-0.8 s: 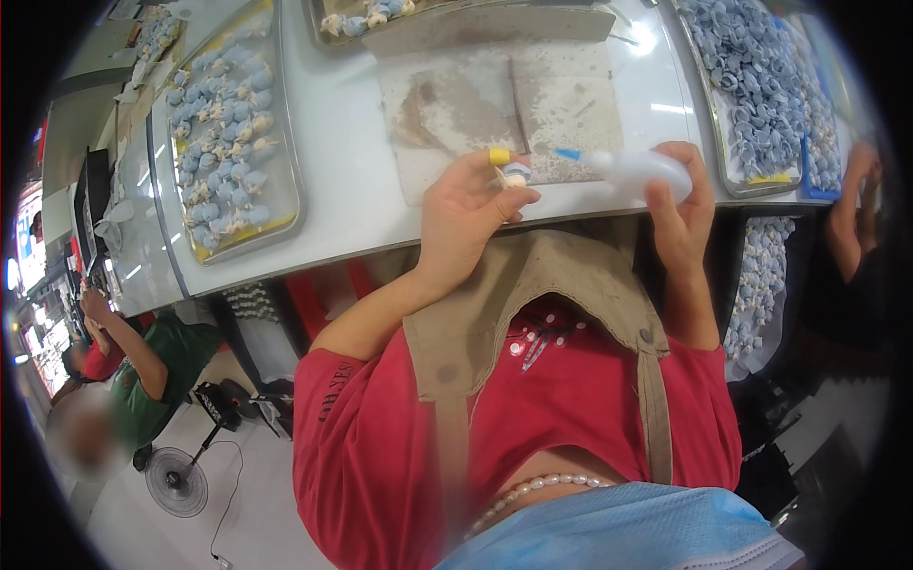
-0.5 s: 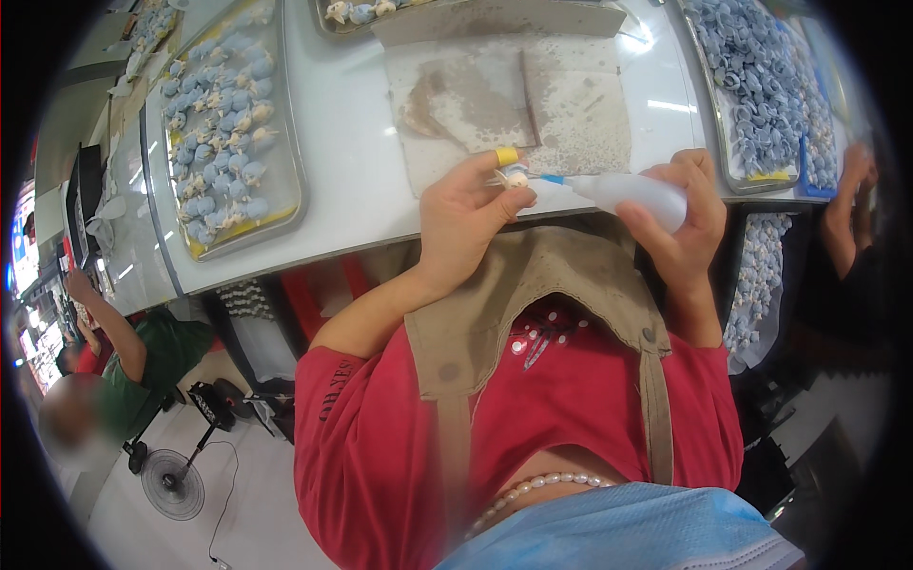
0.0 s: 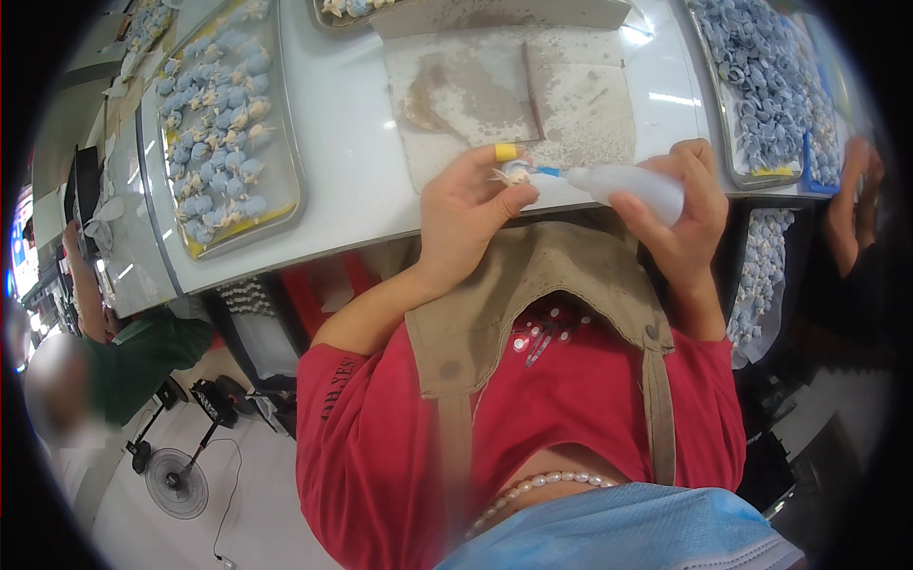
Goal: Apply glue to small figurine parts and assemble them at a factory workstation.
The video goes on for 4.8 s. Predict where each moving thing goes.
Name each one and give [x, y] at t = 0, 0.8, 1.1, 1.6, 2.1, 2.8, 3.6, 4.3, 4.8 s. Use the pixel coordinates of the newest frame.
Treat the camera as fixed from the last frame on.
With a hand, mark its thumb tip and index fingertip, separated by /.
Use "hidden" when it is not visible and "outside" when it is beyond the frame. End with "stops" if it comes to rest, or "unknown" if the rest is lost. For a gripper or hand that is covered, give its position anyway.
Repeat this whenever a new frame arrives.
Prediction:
translucent glue bottle with blue nozzle: [632, 190] [615, 120] [604, 115] stops
small cream and blue figurine: [515, 174] [512, 161] [516, 152] [564, 157] [552, 167] [545, 159] [554, 163] [594, 207] [565, 204]
small light blue figurine shell piece: hidden hidden hidden hidden [581, 170] [550, 162] [557, 166] [593, 213] [566, 209]
left hand: [528, 192]/[518, 152] [519, 181]/[503, 141] [523, 175]/[510, 134] [569, 178]/[556, 135] [560, 196]/[556, 145] [549, 176]/[544, 134] [554, 183]/[560, 141] [594, 231]/[596, 182] [550, 225]/[566, 188]
right hand: [615, 194]/[646, 173] [625, 120]/[639, 112] [721, 77]/[728, 72] [765, 74]/[761, 68] [600, 178]/[590, 141] [568, 189]/[574, 164] [589, 183]/[590, 165] [593, 246]/[581, 173] [563, 252]/[548, 162]

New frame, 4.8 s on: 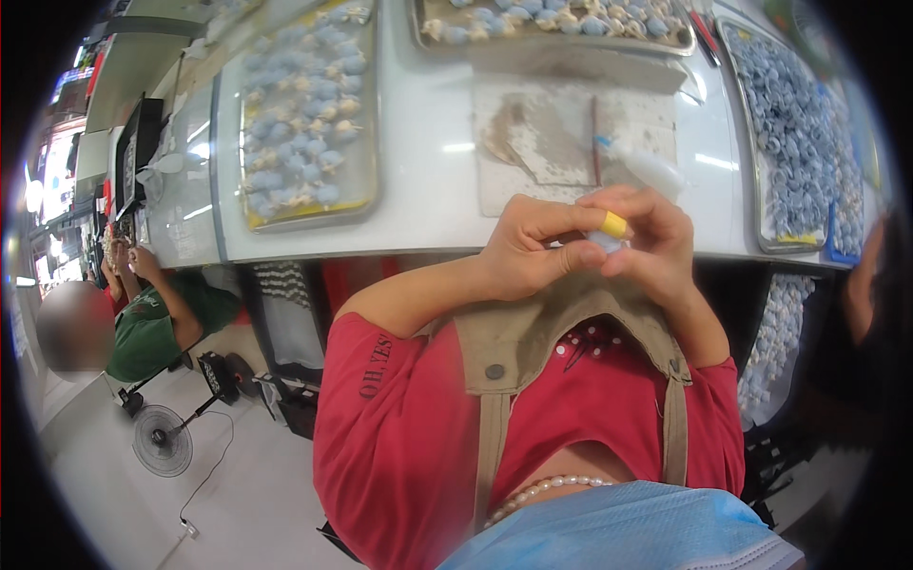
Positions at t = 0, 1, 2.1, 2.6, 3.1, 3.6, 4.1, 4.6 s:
translucent glue bottle with blue nozzle: [648, 168] [655, 154] [658, 232] [669, 228] [673, 176] [662, 155] stops
small cream and blue figurine: hidden [485, 78] [568, 209] [571, 204] [574, 203] [581, 201] [548, 209] [552, 224]
left hand: [592, 254]/[608, 226] [469, 69]/[493, 68] [576, 223]/[573, 193] [577, 215]/[576, 185] [574, 209]/[573, 180] [589, 218]/[591, 187] [554, 223]/[559, 194] [554, 229]/[561, 205]
right hand: [600, 276]/[597, 202] [651, 163]/[664, 132] [640, 233]/[668, 217] [653, 228]/[679, 216] [661, 176]/[678, 169] [795, 122]/[813, 117] [804, 133]/[808, 135] [774, 165]/[784, 144]

